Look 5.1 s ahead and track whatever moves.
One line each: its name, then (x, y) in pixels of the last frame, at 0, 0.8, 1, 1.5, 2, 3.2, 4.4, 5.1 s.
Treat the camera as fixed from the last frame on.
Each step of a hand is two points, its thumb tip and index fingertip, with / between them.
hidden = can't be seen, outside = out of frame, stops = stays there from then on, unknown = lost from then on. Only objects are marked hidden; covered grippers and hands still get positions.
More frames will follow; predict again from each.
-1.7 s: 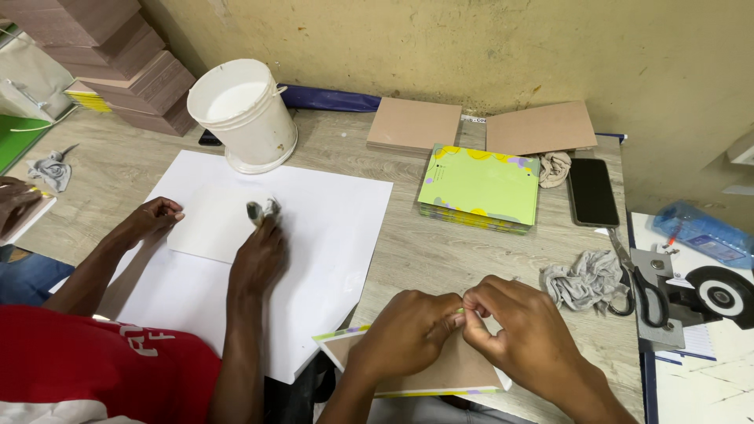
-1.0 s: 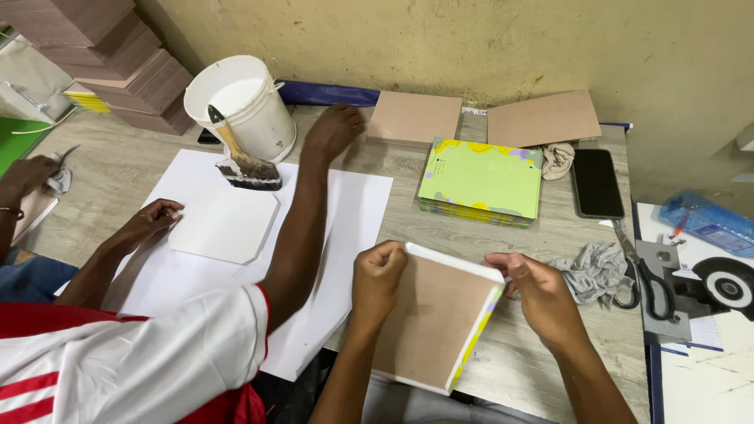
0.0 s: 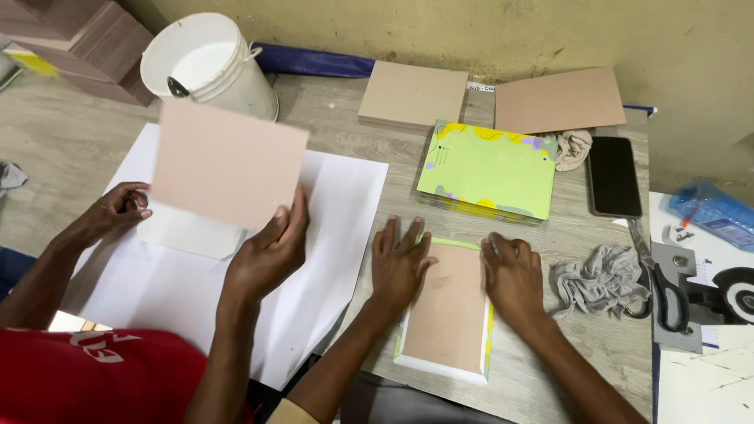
cardboard panel wrapped in green patterned paper: (448, 309) (437, 330) (434, 330) (430, 328) (429, 325) (433, 334) (431, 323) (485, 413)
crumpled grey rag: (597, 281) (597, 281) (599, 277) (546, 258) (547, 256) (540, 255) (596, 297) (596, 297)
left hand: (436, 260)/(429, 236) (435, 297)/(472, 271) (440, 295)/(465, 279) (441, 292)/(448, 283) (440, 292)/(447, 281) (436, 296)/(441, 285) (371, 349)/(376, 336) (423, 358)/(432, 358)
right hand: (486, 256)/(484, 245) (479, 328)/(488, 296) (529, 299)/(526, 283) (490, 292)/(487, 296) (499, 287)/(496, 295) (445, 256)/(442, 260) (464, 385)/(450, 372) (438, 360)/(436, 362)

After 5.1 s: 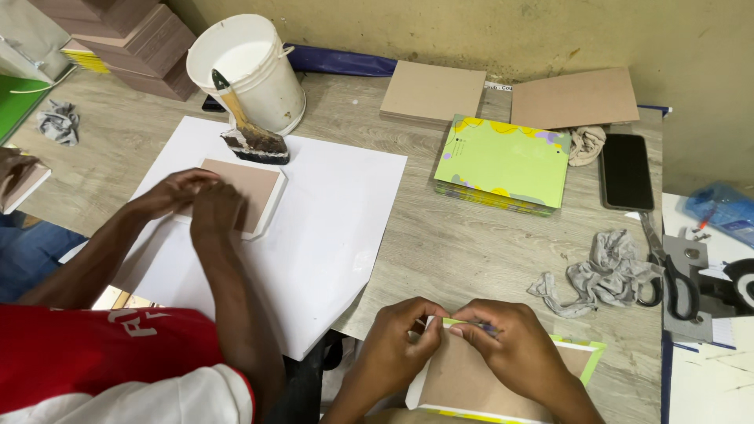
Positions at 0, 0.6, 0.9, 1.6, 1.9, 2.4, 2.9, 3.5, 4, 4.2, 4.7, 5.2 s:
cardboard panel wrapped in green patterned paper: (495, 375) (504, 372) (496, 388) (462, 338) (469, 383) (458, 387) (448, 345) (461, 364) (468, 304) (462, 310) (456, 328) (443, 328)
crumpled grey rag: (603, 276) (603, 276) (603, 276) (603, 276) (603, 276) (603, 276) (603, 276) (603, 276) (603, 276) (603, 276) (603, 276) (561, 244)
left hand: (438, 322)/(446, 323) (454, 320)/(454, 329) (449, 321)/(461, 328) (430, 306)/(432, 326) (473, 345)/(466, 351) (471, 335)/(454, 353) (413, 290)/(399, 308) (423, 310)/(408, 328) (439, 253)/(447, 239) (453, 262)/(451, 233) (461, 276)/(474, 259) (450, 294)/(466, 280)
right hand: (452, 326)/(450, 330) (461, 329)/(457, 329) (460, 329)/(465, 338) (514, 309)/(502, 289) (483, 339)/(482, 343) (473, 332)/(475, 332) (522, 305)/(502, 298) (508, 320)/(509, 337) (511, 252)/(506, 247) (479, 276)/(499, 257) (477, 300)/(491, 277) (462, 258)/(461, 257)

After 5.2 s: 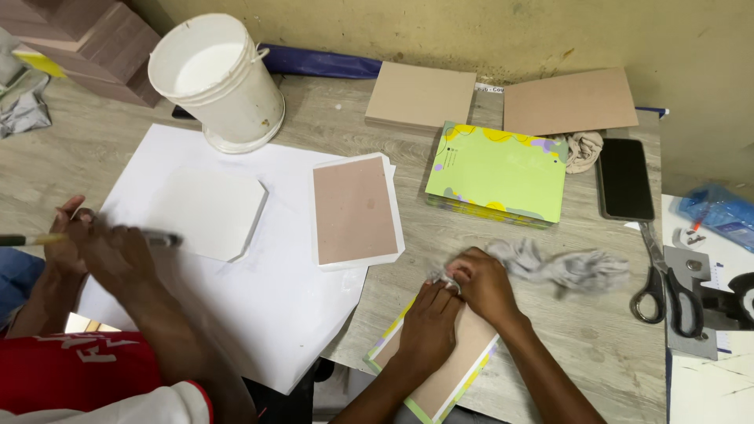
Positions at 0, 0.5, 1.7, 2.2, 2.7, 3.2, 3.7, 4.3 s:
cardboard panel wrapped in green patterned paper: (438, 353) (438, 353) (441, 349) (453, 348) (500, 369) (489, 375) (515, 200) (506, 178)
cardboard panel with white-backed patterned paper: (355, 211) (355, 211) (355, 211) (355, 211) (355, 211) (355, 211) (355, 211) (374, 209)
crumpled grey rag: (563, 267) (532, 251) (615, 293) stops
left hand: (444, 316)/(461, 301) (438, 317)/(455, 304) (442, 304)/(441, 279) (445, 282)/(432, 280) (442, 311)/(440, 347) (426, 316)/(452, 323) (289, 268)/(299, 255) (352, 227)/(353, 218)
right hand: (456, 275)/(454, 274) (454, 280)/(471, 283) (571, 325)/(551, 313) (494, 326)/(488, 325) (590, 332)/(555, 328) (559, 319)/(526, 324) (608, 234)/(588, 239) (534, 296)/(519, 292)

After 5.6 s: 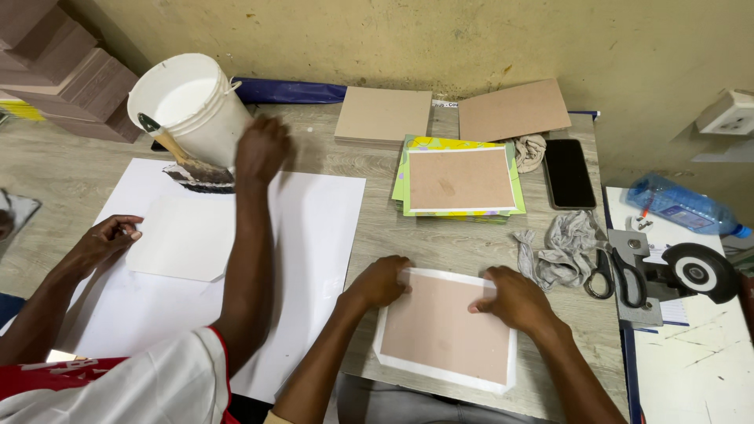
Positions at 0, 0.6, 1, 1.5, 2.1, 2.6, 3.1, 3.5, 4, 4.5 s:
cardboard panel with white-backed patterned paper: (447, 326) (446, 296) (439, 312) (441, 314) (438, 313) (436, 315) (431, 311) (433, 313) (439, 319) (440, 322)
crumpled grey rag: (563, 251) (563, 251) (572, 247) (519, 244) (542, 243) (519, 244) (493, 245) (451, 240) (559, 258) (541, 236)
left hand: (407, 287)/(415, 269) (423, 273)/(426, 247) (441, 290)/(454, 268) (444, 294)/(447, 283) (443, 293)/(442, 270) (438, 294)/(436, 266) (437, 292)/(418, 262) (428, 286)/(423, 280) (422, 290)/(418, 281) (416, 288)/(417, 292)
right hand: (479, 309)/(484, 284) (468, 282)/(479, 263) (532, 289)/(543, 263) (482, 287)/(479, 292) (540, 284)/(528, 284) (486, 290)/(472, 282) (462, 282)/(447, 274) (409, 256)/(403, 262) (524, 279)/(517, 284) (425, 257)/(449, 276)

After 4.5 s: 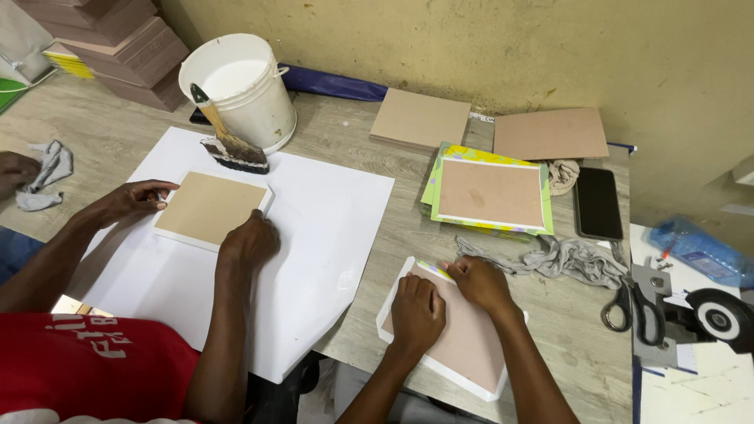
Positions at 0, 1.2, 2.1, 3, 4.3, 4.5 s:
cardboard panel with white-backed patterned paper: (454, 329) (459, 340) (453, 302) (446, 308) (454, 325) (453, 325)
crumpled grey rag: (563, 259) (571, 260) (571, 260) (569, 260) (542, 261) (546, 265)
left hand: (432, 293)/(433, 296) (402, 319)/(423, 319) (416, 260)/(420, 250) (453, 302)/(465, 288) (457, 313)/(459, 297) (465, 306)/(450, 282)
right hand: (444, 264)/(466, 286) (535, 292)/(544, 278) (489, 292)/(496, 273) (502, 291)/(491, 296) (469, 290)/(458, 294) (476, 294)/(464, 296)

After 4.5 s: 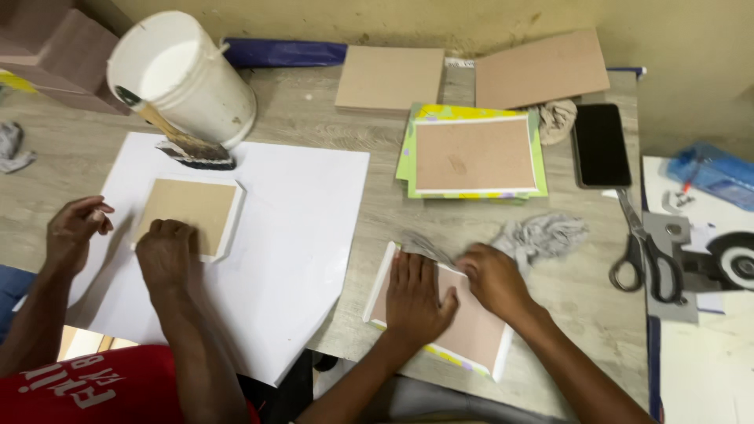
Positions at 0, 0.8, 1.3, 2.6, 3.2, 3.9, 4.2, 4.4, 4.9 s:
cardboard panel with white-backed patterned paper: (441, 311) (443, 313) (443, 310) (496, 378) (489, 380) (444, 352) (428, 378) (433, 381) (417, 388)
crumpled grey rag: (536, 238) (463, 217) (559, 231) (564, 299) stops
left hand: (451, 290)/(435, 265) (426, 280)/(423, 270) (419, 282)/(419, 277) (440, 314)/(446, 303) (443, 314)/(455, 320) (417, 310)/(408, 335) (473, 338)/(458, 334) (473, 339)/(463, 339) (462, 315)/(440, 333)
right hand: (469, 270)/(455, 273) (416, 248)/(407, 256) (529, 260)/(524, 257) (451, 306)/(442, 313) (456, 319)/(465, 336) (487, 311)/(486, 264) (476, 332)/(473, 340) (486, 340)/(488, 345) (472, 329)/(464, 318)

